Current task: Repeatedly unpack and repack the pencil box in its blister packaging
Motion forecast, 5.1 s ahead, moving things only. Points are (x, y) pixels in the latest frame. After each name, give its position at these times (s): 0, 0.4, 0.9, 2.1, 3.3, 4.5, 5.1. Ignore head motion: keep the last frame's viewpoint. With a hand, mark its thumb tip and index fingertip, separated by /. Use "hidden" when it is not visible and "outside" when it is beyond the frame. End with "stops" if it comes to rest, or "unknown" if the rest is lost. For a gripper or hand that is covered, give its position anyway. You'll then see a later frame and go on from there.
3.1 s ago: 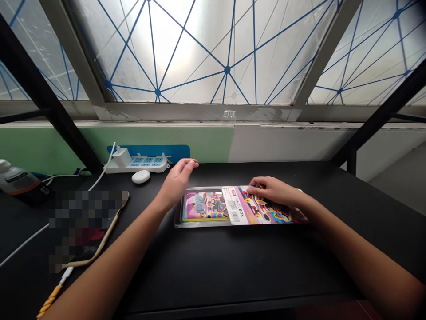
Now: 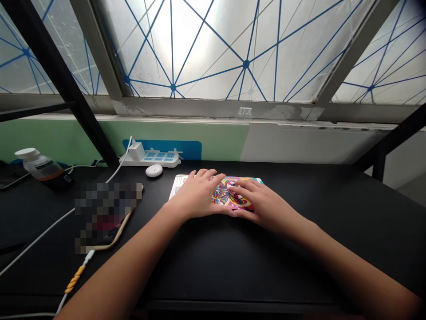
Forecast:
colorful printed backing card: (220, 193) (218, 191) (217, 192) (281, 201) (235, 238) stops
green cartoon pencil box: hidden hidden hidden (219, 192) (219, 192) (227, 180) (225, 232)
clear plastic blister tray: hidden hidden hidden (214, 193) (223, 189) (219, 184) (219, 184)
left hand: (233, 214)/(226, 179) (225, 210)/(218, 176) (226, 212)/(219, 174) (227, 191)/(219, 171) (216, 183)/(215, 180) (211, 185)/(209, 173) (197, 240)/(192, 207)
right hand: (233, 211)/(227, 190) (236, 218)/(226, 187) (239, 212)/(235, 191) (234, 217)/(226, 187) (193, 233)/(187, 224) (244, 188)/(239, 175) (260, 252)/(248, 221)

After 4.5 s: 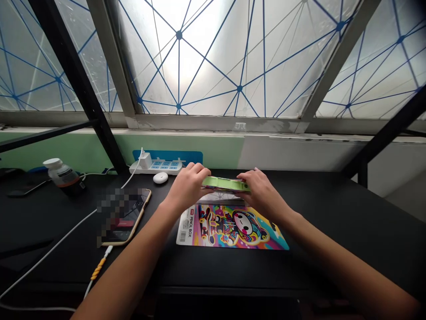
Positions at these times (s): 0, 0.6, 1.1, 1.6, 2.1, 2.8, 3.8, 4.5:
green cartoon pencil box: (224, 185) (224, 227) (232, 223) (236, 223) (226, 225) (220, 224) (229, 223) (219, 188)
left hand: (211, 190)/(210, 180) (200, 237)/(196, 209) (201, 243)/(186, 197) (201, 227)/(197, 216) (198, 225)/(191, 210) (186, 227)/(190, 210) (198, 234)/(190, 205) (204, 195)/(193, 182)
right hand: (240, 193)/(235, 182) (254, 248)/(244, 221) (261, 195)/(260, 199) (268, 226)/(264, 212) (240, 218)/(237, 209) (239, 241)/(234, 230) (263, 243)/(258, 216) (242, 198)/(237, 184)

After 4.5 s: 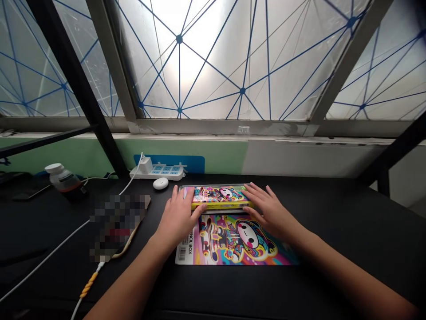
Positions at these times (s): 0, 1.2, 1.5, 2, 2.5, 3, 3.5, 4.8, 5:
colorful printed backing card: (234, 238) (262, 262) (286, 220) (297, 223) (303, 219) (280, 217) (284, 221) (221, 228) (222, 229)
green cartoon pencil box: (220, 196) (207, 196) (203, 205) (204, 207) (204, 206) (206, 208) (231, 215) (220, 211) (219, 211)
clear plastic blister tray: (220, 201) (208, 199) (203, 206) (207, 208) (207, 208) (208, 209) (229, 217) (219, 211) (220, 210)
left hand: (204, 204)/(193, 189) (212, 195)/(208, 183) (215, 195)/(212, 195) (225, 202)/(219, 190) (225, 203)/(219, 191) (227, 199)/(224, 191) (210, 177)/(212, 181) (228, 198)/(215, 196) (225, 213)/(217, 198)
right hand: (245, 207)/(240, 192) (235, 227)/(246, 224) (263, 202)/(275, 208) (274, 204)/(285, 214) (272, 198)/(280, 203) (257, 197)/(265, 204) (268, 209)/(266, 206) (232, 226)/(227, 222) (234, 232)/(234, 221)

